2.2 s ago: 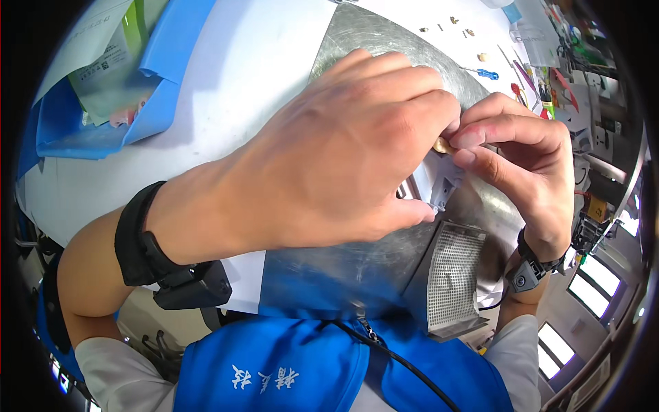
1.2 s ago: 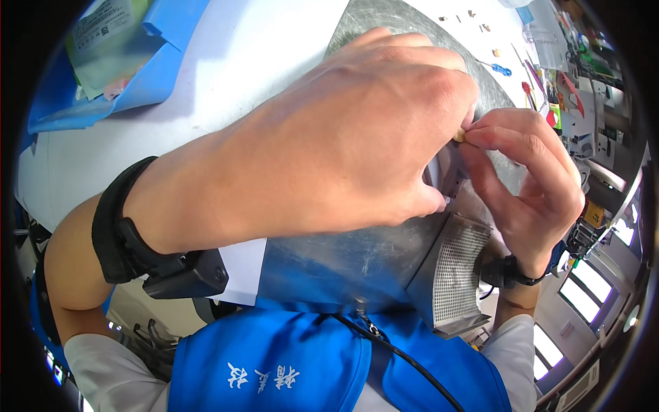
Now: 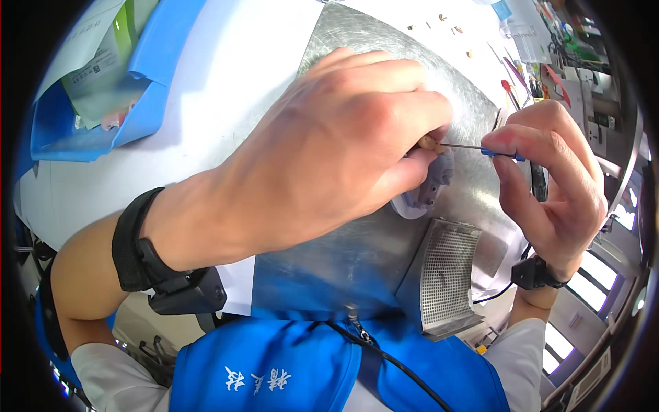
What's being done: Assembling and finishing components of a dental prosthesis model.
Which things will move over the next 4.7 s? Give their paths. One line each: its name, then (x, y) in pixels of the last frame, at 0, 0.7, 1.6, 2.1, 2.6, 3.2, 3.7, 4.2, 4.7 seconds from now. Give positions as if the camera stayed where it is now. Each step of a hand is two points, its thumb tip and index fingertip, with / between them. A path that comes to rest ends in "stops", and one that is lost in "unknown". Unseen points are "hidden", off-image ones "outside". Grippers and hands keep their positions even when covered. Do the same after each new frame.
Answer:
gray dental model on white base: (426, 185) (435, 191) (433, 187) (435, 185) (435, 172) (419, 178) (420, 177) (453, 159) (458, 165)
small blue screwdriver: (487, 151) (475, 142) (482, 141) (484, 119) hidden hidden hidden hidden hidden
tan dental bridge: (430, 144) (455, 139) (450, 150) (453, 149) (480, 118) hidden hidden hidden hidden
left hand: (415, 150)/(429, 132) (447, 145)/(464, 126) (459, 150)/(493, 121) (429, 190)/(462, 149) (419, 185)/(444, 144) (413, 186)/(428, 145) (406, 190)/(421, 133) (412, 166)/(490, 103) (426, 207)/(495, 122)
right hand: (505, 161)/(505, 135) (490, 154)/(490, 132) (507, 147)/(503, 130) (505, 133)/(503, 110) (483, 138)/(491, 116) (455, 155)/(458, 137) (450, 159)/(458, 145) (475, 161)/(490, 101) (480, 149)/(479, 102)

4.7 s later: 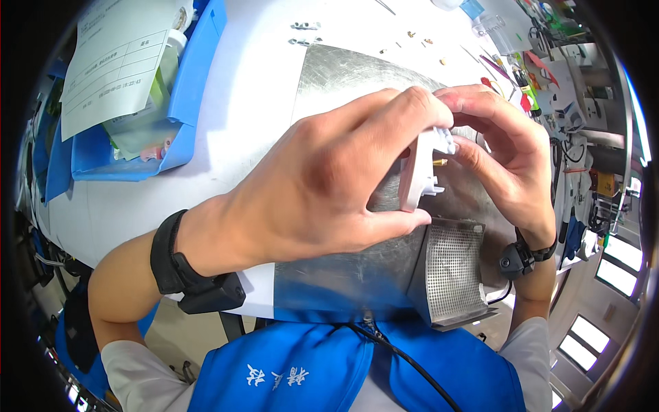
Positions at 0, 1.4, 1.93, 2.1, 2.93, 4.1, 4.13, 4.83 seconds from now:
gray dental model on white base: (424, 165) (385, 137) (389, 130) (397, 129) (395, 119) (381, 130) (381, 129) (383, 139)
left hand: (407, 208)/(447, 119) (366, 165)/(393, 109) (390, 149)/(391, 91) (387, 144)/(389, 90) (403, 164)/(399, 100) (367, 161)/(390, 118) (367, 159)/(390, 117) (369, 163)/(397, 130)
right hand: (451, 148)/(440, 105) (447, 88)/(442, 74) (434, 139)/(426, 123) (442, 134)/(430, 116) (459, 120)/(437, 111) (436, 55)/(436, 50) (429, 51)/(429, 46) (413, 47)/(425, 49)

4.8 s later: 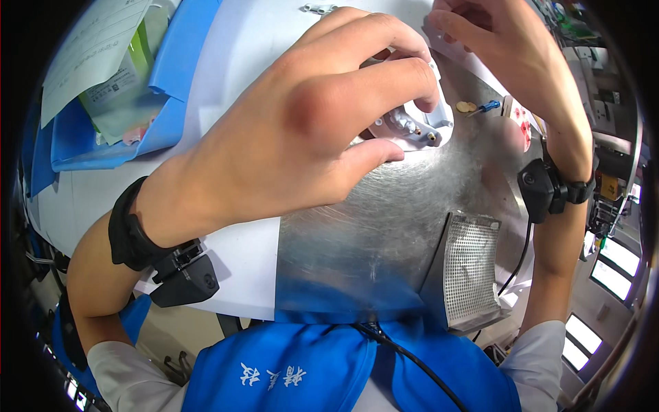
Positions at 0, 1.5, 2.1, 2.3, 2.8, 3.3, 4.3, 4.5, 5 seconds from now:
gray dental model on white base: (412, 122) (412, 98) (412, 78) (425, 121) (426, 124) (430, 126) (409, 118) (420, 118) (421, 120)
small blue screwdriver: (487, 107) hidden hidden hidden hidden hidden (488, 107) (541, 133) (478, 123)
left hand: (392, 149)/(430, 112) (381, 161)/(424, 123) (410, 165)/(427, 105) (401, 151)/(424, 95) (411, 153)/(425, 101) (421, 150)/(435, 102) (402, 152)/(414, 112) (417, 154)/(430, 117) (424, 151)/(437, 120)
right hand: (446, 25)/(456, 30) (483, 115)/(473, 102) (475, 126)/(466, 112) (476, 131)/(466, 113) (470, 135)/(465, 112) (481, 135)/(469, 111) (511, 117)/(508, 98) (544, 144)/(544, 124) (496, 137)/(483, 106)

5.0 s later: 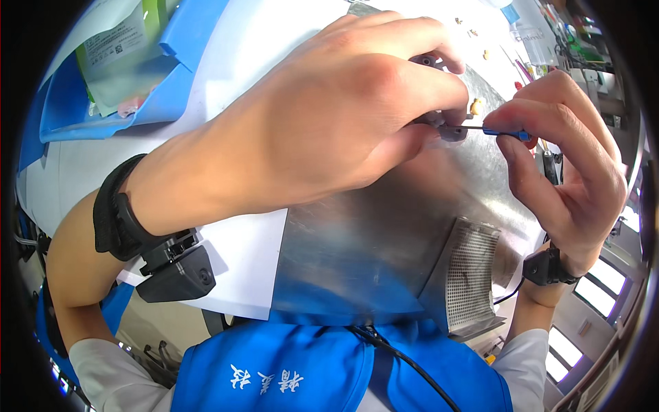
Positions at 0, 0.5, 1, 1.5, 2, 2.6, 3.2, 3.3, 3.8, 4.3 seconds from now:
gray dental model on white base: (441, 122) (437, 117) (441, 119) (427, 108) (424, 108) (427, 112) (427, 115) (427, 117) (422, 109) (428, 108)
small blue screwdriver: (492, 131) (496, 146) (479, 144) (471, 128) (469, 132) (494, 134) (508, 122) (508, 128) (499, 139) (468, 143)
left hand: (440, 152)/(457, 123) (431, 139)/(447, 114) (447, 143)/(446, 122) (452, 145)/(448, 118) (454, 149)/(443, 116) (440, 134)/(453, 118) (435, 130)/(448, 124) (438, 130)/(448, 125) (443, 129)/(451, 117) (447, 148)/(441, 130)
right hand: (510, 146)/(503, 115) (489, 145)/(487, 121) (473, 157)/(475, 119) (464, 151)/(476, 114) (459, 153)/(463, 105) (475, 157)/(479, 116) (490, 142)/(500, 107) (490, 145)/(501, 110) (486, 155)/(490, 119) (473, 163)/(481, 126)

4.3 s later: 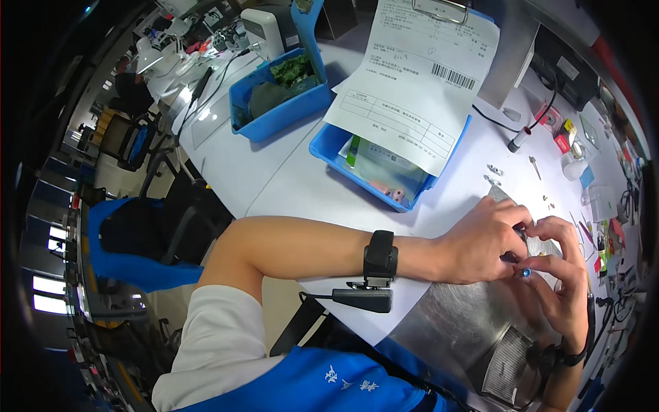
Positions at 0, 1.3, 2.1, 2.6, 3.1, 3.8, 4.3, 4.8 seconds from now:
small blue screwdriver: (524, 272) (532, 262) (534, 268) (560, 266) (565, 256) stops
single ivory dental crown: (558, 219) (558, 219) (558, 219) (558, 219) (558, 219) (558, 221) (557, 222) (569, 205)
small gold abutment: (546, 196) (546, 196) (546, 196) (546, 196) (546, 196) (546, 196) (546, 196) (561, 194)
left hand: (517, 278)/(516, 267) (521, 275)/(521, 266) (522, 277)/(521, 266) (515, 272)/(534, 240) (503, 257)/(532, 225) (501, 269)/(530, 235) (526, 229)/(534, 213) (555, 208)/(554, 198)
right hand: (526, 285)/(532, 264) (525, 280)/(538, 264) (528, 281)/(533, 263) (546, 273)/(549, 252) (569, 237)/(573, 229) (561, 209)/(563, 201) (565, 230)/(564, 216) (572, 211)/(567, 210)

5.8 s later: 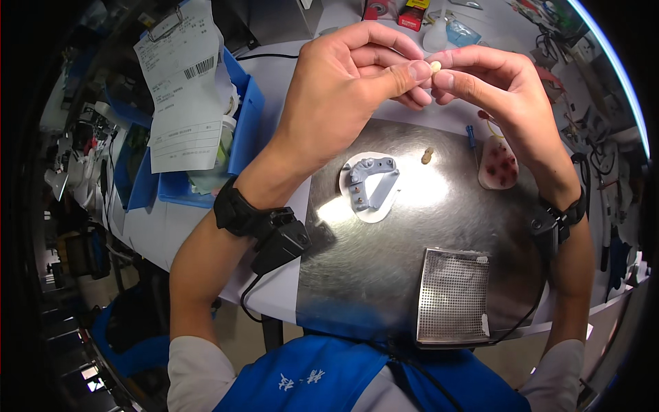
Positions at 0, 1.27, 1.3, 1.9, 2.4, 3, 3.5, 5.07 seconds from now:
single ivory dental crown: (436, 67) (424, 76) (423, 76) (380, 66) (371, 115) (353, 112) (356, 118) (373, 163)
left hand: (426, 68)/(429, 58) (410, 80)/(416, 91) (411, 81)/(417, 93) (381, 72)/(388, 56) (379, 120)/(390, 110) (371, 114)/(392, 111) (375, 120)/(395, 112) (380, 152)/(388, 153)
right hand: (448, 80)/(434, 69) (439, 88)/(426, 71) (438, 89)/(424, 72) (406, 70)/(394, 61) (418, 89)/(416, 77) (403, 98)/(391, 95) (405, 109)/(393, 97) (416, 156)/(400, 144)

